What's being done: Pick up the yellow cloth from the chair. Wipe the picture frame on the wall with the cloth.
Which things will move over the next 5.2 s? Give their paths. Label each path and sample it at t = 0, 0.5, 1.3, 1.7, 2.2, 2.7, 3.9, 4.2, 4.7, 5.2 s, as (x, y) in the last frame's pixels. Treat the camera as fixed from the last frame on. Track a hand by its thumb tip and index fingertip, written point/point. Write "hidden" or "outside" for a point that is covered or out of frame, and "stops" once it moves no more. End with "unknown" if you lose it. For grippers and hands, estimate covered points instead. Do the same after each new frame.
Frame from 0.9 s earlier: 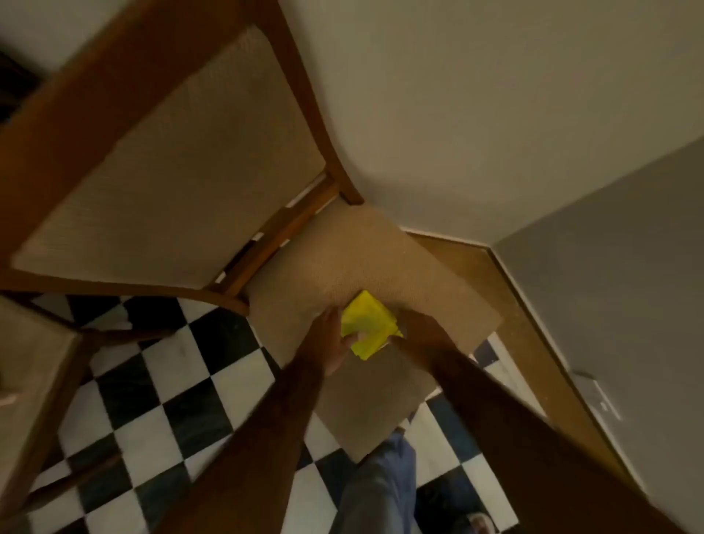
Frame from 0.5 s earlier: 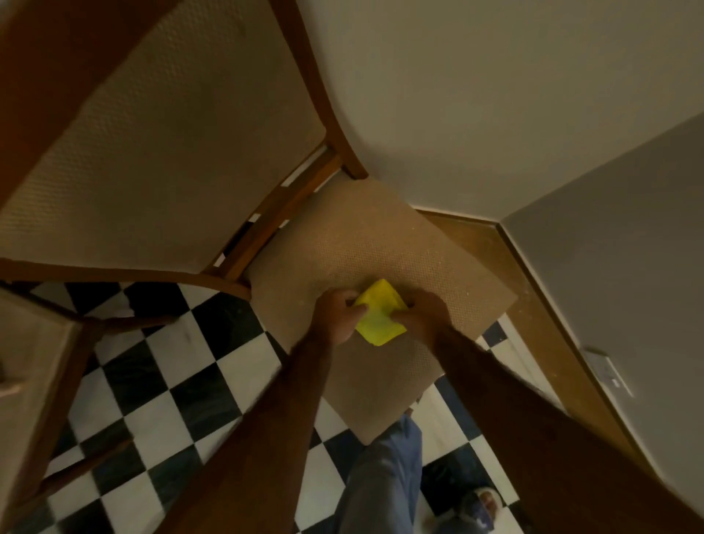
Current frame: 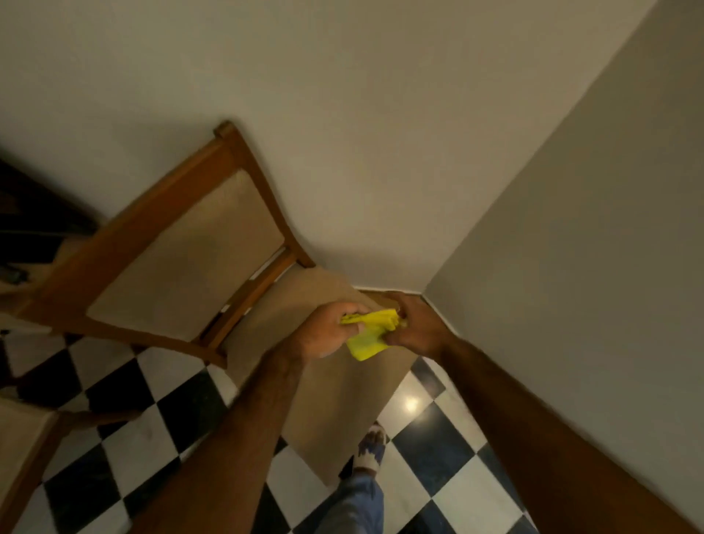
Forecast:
folded yellow cloth: (371, 333) outside hidden hidden hidden hidden hidden hidden hidden hidden
left hand: (360, 329)/(367, 314) outside unknown
right hand: (385, 346)/(384, 307) outside unknown

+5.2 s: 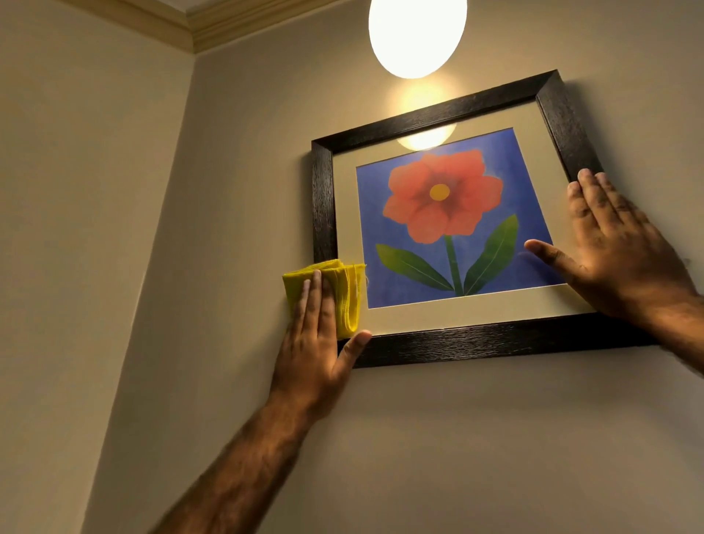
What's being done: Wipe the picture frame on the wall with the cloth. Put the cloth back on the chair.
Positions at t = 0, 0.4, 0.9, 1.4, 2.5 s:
folded yellow cloth: (326, 298) (325, 300) (323, 300) (271, 329) hidden
left hand: (361, 327)/(328, 278) (308, 288)/(318, 271) (311, 290)/(299, 281) (245, 321)/(237, 310) unknown
right hand: (535, 243)/(583, 183) (536, 242)/(581, 185) (557, 246)/(596, 201) (281, 358)/(317, 331) unknown

